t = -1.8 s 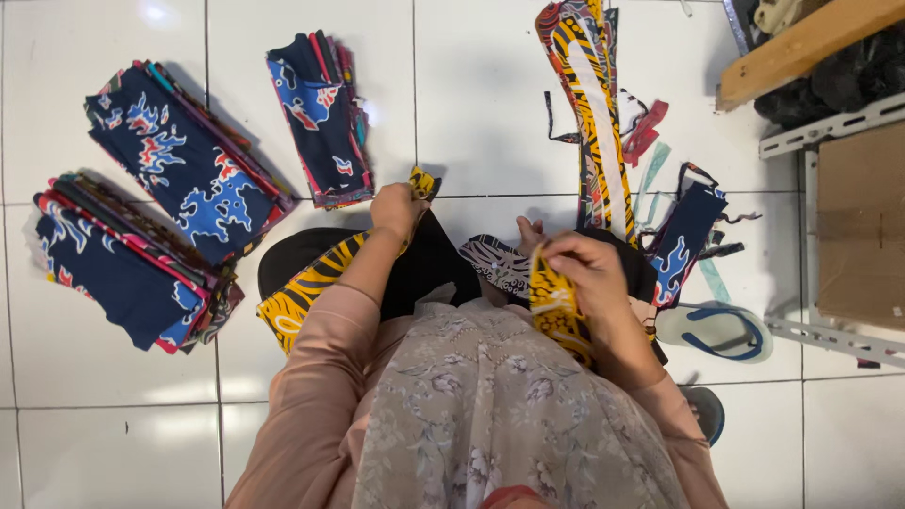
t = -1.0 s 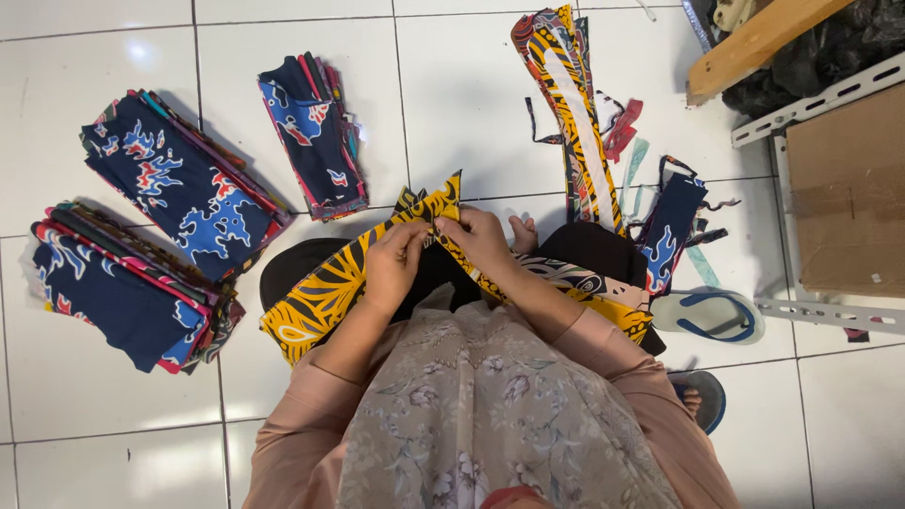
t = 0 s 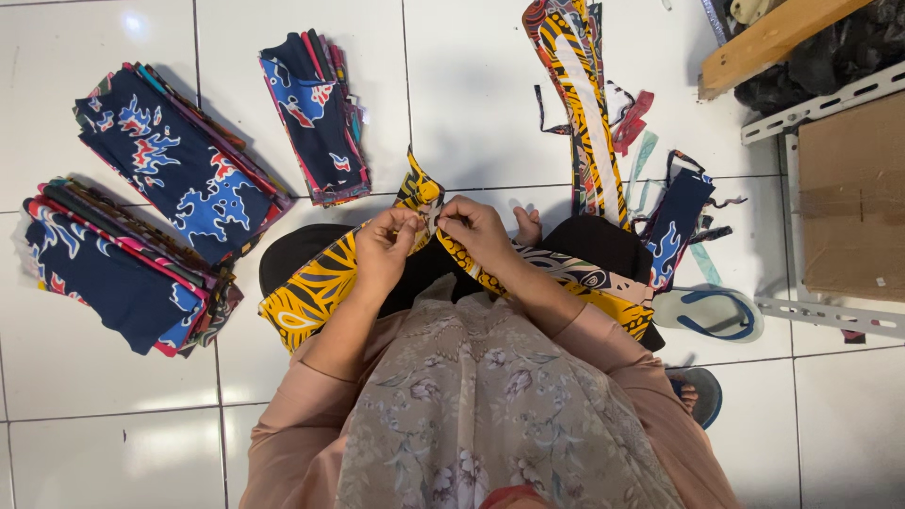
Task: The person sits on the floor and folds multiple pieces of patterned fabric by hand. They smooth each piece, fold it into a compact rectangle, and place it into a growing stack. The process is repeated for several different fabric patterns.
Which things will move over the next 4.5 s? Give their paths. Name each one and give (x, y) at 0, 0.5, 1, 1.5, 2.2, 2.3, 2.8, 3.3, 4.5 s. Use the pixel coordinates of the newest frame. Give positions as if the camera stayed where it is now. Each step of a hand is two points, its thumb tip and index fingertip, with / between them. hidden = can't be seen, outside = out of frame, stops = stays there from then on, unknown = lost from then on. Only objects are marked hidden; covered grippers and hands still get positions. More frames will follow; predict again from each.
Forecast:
yellow and black patterned fabric piece: (337, 269) (338, 269) (339, 270) (365, 246) (363, 263) (363, 266) (356, 273) (394, 261) (445, 208)
yellow and black patterned fabric piece: (488, 279) (486, 282) (486, 282) (532, 283) (570, 262) (566, 261) (562, 266) (496, 278) (464, 214)
left hand: (415, 223)/(419, 220) (421, 223)/(424, 217) (420, 222)/(421, 219) (330, 203)/(338, 203) (448, 251)/(450, 239) (450, 253)/(447, 246) (452, 255)/(452, 251) (425, 252)/(407, 200) (393, 84)/(385, 24)
right hand: (440, 223)/(443, 226) (441, 223)/(438, 228) (443, 221)/(438, 222) (516, 201)/(513, 187) (456, 210)/(464, 188) (453, 212)/(460, 189) (451, 206)/(456, 185) (454, 232)/(429, 198) (504, 13)/outside

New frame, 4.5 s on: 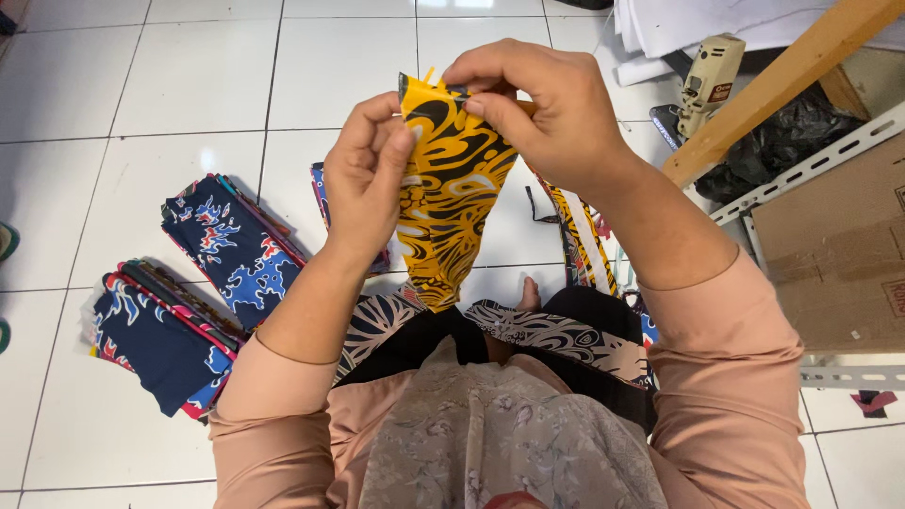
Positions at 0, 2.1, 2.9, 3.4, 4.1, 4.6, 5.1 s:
yellow and black patterned fabric piece: (445, 205) (456, 160) (484, 196) (480, 233) (494, 220) (549, 220) (494, 220)
yellow and black patterned fabric piece: (457, 209) (467, 164) (494, 201) (486, 239) (504, 225) (559, 226) (501, 225)
left hand: (419, 137)/(417, 112) (422, 225)/(414, 222) (491, 256)/(491, 241) (444, 249)/(448, 238) (454, 296)/(456, 284) (497, 270)/(491, 263) (459, 288)/(463, 277)
right hand: (474, 98)/(461, 76) (507, 18)/(510, 30) (513, 90)/(534, 97) (594, 126)/(615, 123) (555, 109)/(573, 119) (641, 156)/(664, 162) (540, 121)/(554, 99)

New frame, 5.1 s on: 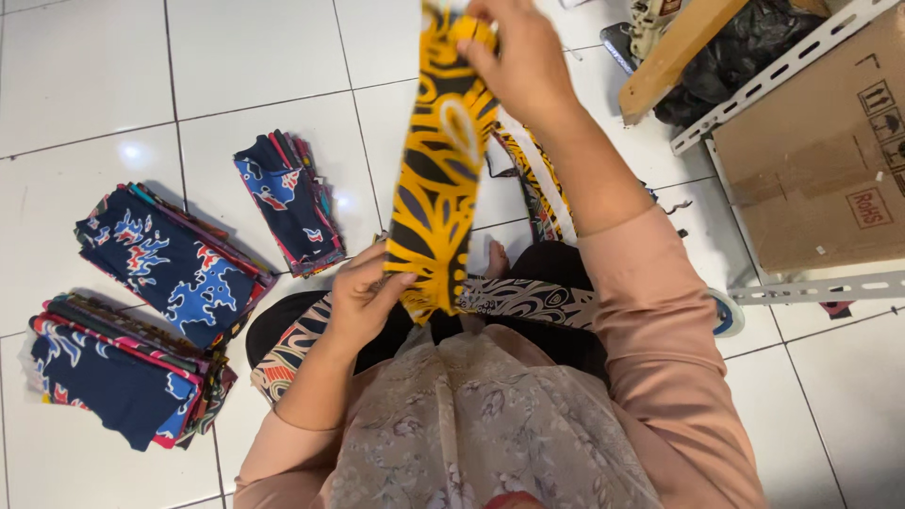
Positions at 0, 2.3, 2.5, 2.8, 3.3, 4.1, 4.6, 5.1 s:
yellow and black patterned fabric piece: (436, 191) hidden (338, 310) (328, 313) (330, 318) (338, 313) (308, 309) (299, 302)
yellow and black patterned fabric piece: (444, 195) hidden (345, 315) (335, 318) (337, 324) (344, 318) (315, 314) (306, 307)
bundle of long fabric strips with yellow and white top: (544, 191) (521, 118) (519, 124) (521, 129) (523, 141) (505, 145) (606, 117) (570, 114)
right hand: (466, 62)/(477, 32) (489, 87)/(493, 58) (487, 95)/(488, 82) (508, 108)/(511, 99) (519, 120)/(517, 111) (487, 124)/(492, 105) (614, 79)/(640, 52) (508, 157)/(528, 144)

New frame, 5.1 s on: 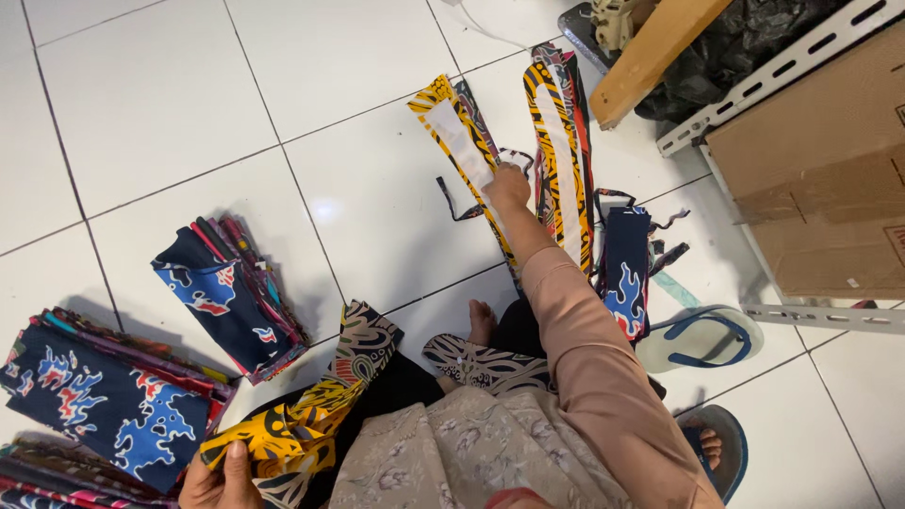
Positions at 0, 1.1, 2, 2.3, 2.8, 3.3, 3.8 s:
yellow and black patterned fabric piece: (283, 431) (269, 433) (270, 436) (293, 400) (338, 372) (328, 382) (346, 364)
yellow and black patterned fabric piece: (291, 436) (279, 434) (279, 440) (302, 404) (347, 374) (333, 388) (353, 369)
wide yellow patterned strip with white backing: (471, 163) (387, 117) hidden hidden (359, 228) stops
beige patterned strip with white backing: hidden hidden (366, 221) (378, 205) (372, 204) (468, 167) (469, 173)
left hand: (234, 444)/(233, 427) (222, 461)/(214, 446) (229, 459)/(223, 446) (271, 412)/(269, 400) (346, 364)/(341, 356) (407, 339)/(406, 328) (380, 345)/(376, 337)
right hand: (483, 189)/(501, 171) (389, 90)/(383, 42) (421, 221)/(431, 209) (403, 263)/(411, 251) (402, 257)/(405, 253) (517, 203)/(512, 204) (551, 211)/(568, 211)

